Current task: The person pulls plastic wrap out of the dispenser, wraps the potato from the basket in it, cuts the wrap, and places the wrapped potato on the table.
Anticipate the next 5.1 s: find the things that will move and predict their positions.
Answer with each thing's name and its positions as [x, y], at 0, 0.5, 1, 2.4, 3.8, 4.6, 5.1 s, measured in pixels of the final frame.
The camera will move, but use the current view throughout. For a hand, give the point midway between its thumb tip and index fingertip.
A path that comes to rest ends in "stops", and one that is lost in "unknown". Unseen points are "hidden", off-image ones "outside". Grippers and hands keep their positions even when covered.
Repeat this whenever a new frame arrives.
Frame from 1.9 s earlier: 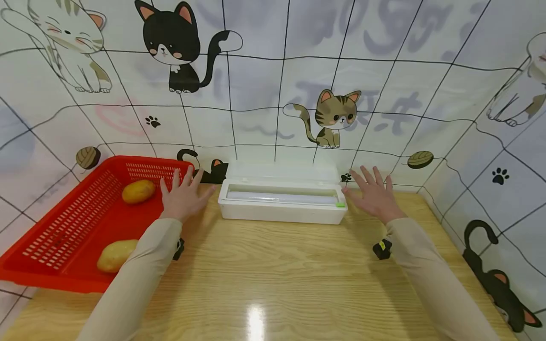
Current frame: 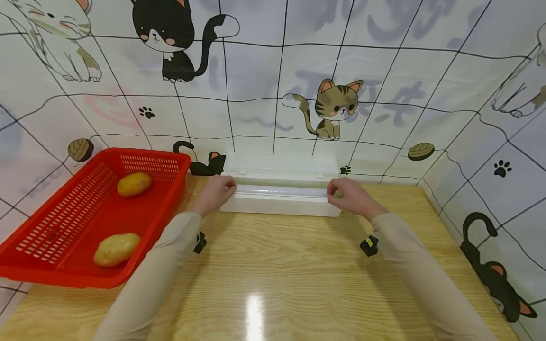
clear plastic wrap: [282, 192] [282, 190] [282, 187] [281, 182] [281, 173] [283, 167] [283, 163]
left hand: [239, 189] [238, 187] [236, 184] [231, 171] [229, 153] [227, 140] [225, 131]
right hand: [332, 196] [332, 192] [335, 191] [338, 177] [343, 162] [348, 148] [351, 139]

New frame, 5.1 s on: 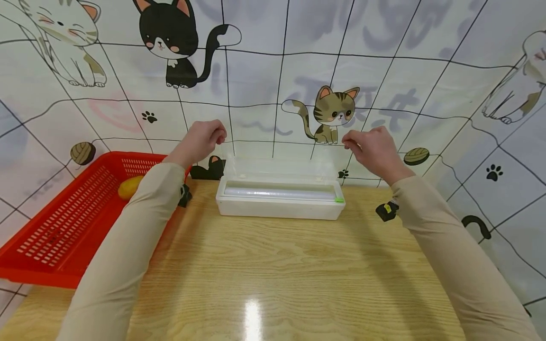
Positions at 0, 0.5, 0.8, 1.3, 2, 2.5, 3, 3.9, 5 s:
clear plastic wrap: [282, 167] [283, 162] [283, 158] [285, 153] [286, 144] [286, 140] [287, 135] [289, 142] [283, 215]
left hand: [227, 135] [225, 125] [224, 119] [224, 108] [222, 91] [217, 82] [217, 71] [213, 82] [200, 213]
right hand: [349, 144] [351, 132] [353, 125] [359, 114] [366, 98] [370, 85] [376, 75] [386, 95] [378, 245]

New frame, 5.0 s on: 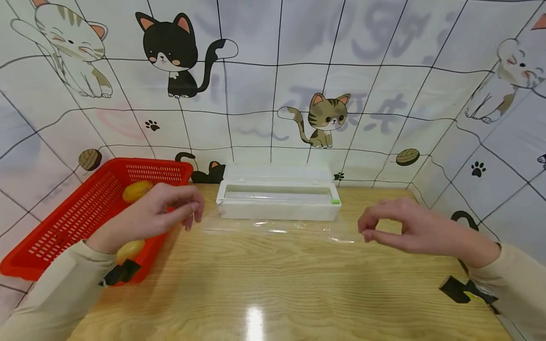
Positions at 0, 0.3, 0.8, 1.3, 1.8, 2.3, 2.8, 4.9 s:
clear plastic wrap: [279, 214] [278, 245] [279, 256] [277, 262] [276, 262] [276, 264] [272, 263] [272, 260]
left hand: [202, 213] [211, 267] [222, 301] [219, 320] [218, 327] [214, 328] [213, 300] unknown
right hand: [366, 239] [353, 285] [349, 314] [343, 329] [343, 330] [341, 333] [341, 331] [339, 307]

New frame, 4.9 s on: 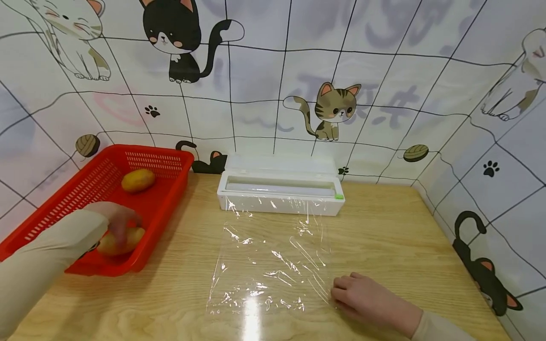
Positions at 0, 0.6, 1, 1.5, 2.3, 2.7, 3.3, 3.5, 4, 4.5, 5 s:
pale yellow potato: hidden [128, 221] [129, 204] [154, 195] [223, 218] [252, 232] [272, 240] [278, 244] [278, 248] [279, 257] [278, 268]

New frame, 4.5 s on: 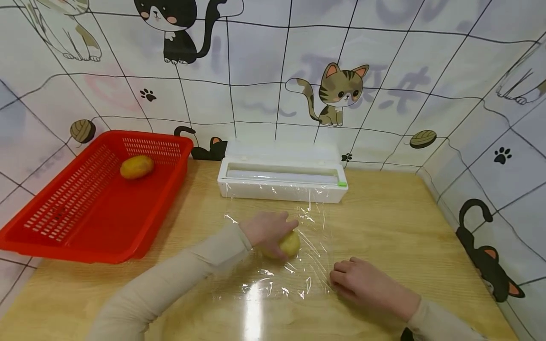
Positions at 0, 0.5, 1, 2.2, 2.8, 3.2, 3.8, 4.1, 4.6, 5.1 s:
clear plastic wrap: [276, 244] [277, 245] [277, 244] [276, 237] [277, 234] [277, 232] [278, 230] stops
pale yellow potato: [281, 244] [280, 256] [277, 252] [276, 251] [276, 251] [276, 251] [276, 251] [276, 247] stops
left hand: [294, 246] [292, 258] [292, 254] [238, 292] [230, 287] [227, 282] [227, 268] [230, 259] [231, 252] [232, 239]
right hand: [339, 288] [338, 287] [338, 287] [340, 271] [339, 264] [339, 253] [337, 244] [337, 242] [335, 238] [334, 237]

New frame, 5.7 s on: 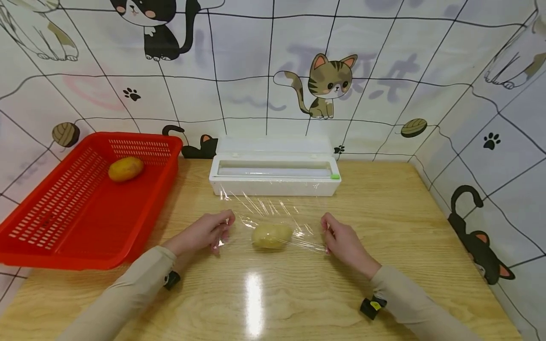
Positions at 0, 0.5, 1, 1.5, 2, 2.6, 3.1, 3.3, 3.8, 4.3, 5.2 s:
left hand: [233, 230] [233, 238] [235, 228] [233, 231] [229, 235] [226, 239] [250, 238] [269, 238] [274, 240] [274, 243] [269, 244]
right hand: [327, 230] [325, 231] [321, 237] [319, 239] [320, 239] [325, 239] [313, 232] [291, 230] [282, 241] stops

